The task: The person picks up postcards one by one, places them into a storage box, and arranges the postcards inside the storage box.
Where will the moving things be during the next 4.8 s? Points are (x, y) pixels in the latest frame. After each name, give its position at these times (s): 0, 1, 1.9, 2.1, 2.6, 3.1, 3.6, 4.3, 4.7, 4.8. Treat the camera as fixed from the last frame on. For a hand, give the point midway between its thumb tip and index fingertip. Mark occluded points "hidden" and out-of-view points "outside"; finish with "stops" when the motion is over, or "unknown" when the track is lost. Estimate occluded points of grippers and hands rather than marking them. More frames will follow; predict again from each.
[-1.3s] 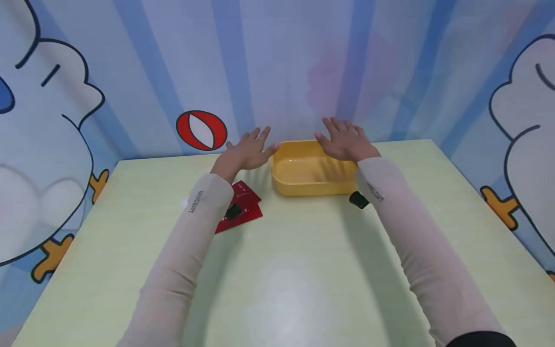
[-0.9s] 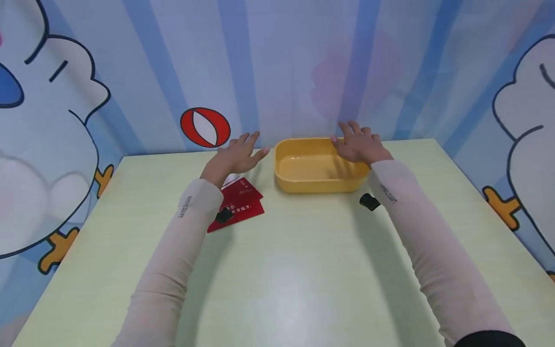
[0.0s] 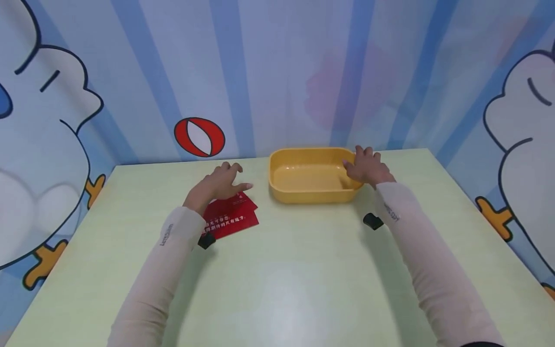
red postcard with two lines of small white text: (228, 218) (224, 215) (229, 200) (230, 198) (231, 190) (231, 191) (240, 191) (240, 181) (241, 171) (241, 171)
left hand: (248, 180) (240, 207) (246, 195) (247, 193) (243, 188) (242, 187) (237, 184) (231, 169) (231, 159) (229, 157)
right hand: (345, 155) (348, 161) (348, 164) (349, 164) stops

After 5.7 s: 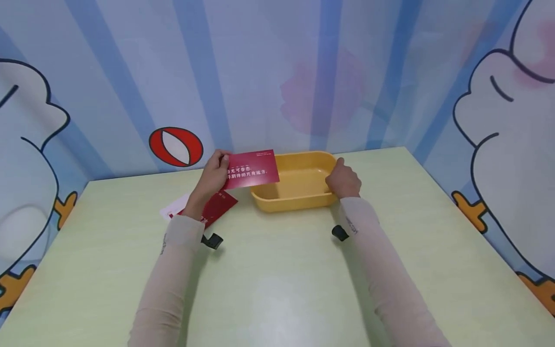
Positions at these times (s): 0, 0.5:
red postcard with two lines of small white text: (250, 170) (272, 166)
left hand: (234, 156) (255, 153)

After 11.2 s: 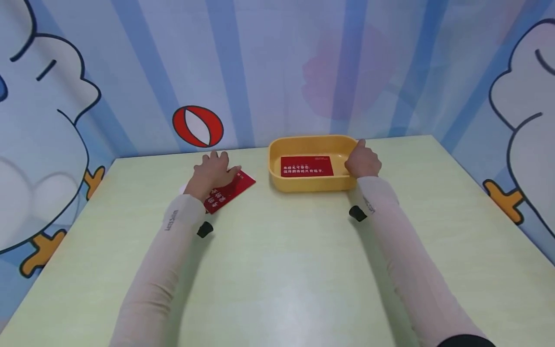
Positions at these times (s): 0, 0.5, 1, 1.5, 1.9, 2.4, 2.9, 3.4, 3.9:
red postcard with large white characters: (225, 189) (225, 189) (224, 189) (223, 186) (226, 184) (230, 181) (230, 177) (232, 175) (233, 166)
left hand: (235, 165) (232, 177) (231, 184) (231, 183) (234, 182) (238, 179) (237, 176) (239, 169) (229, 159)

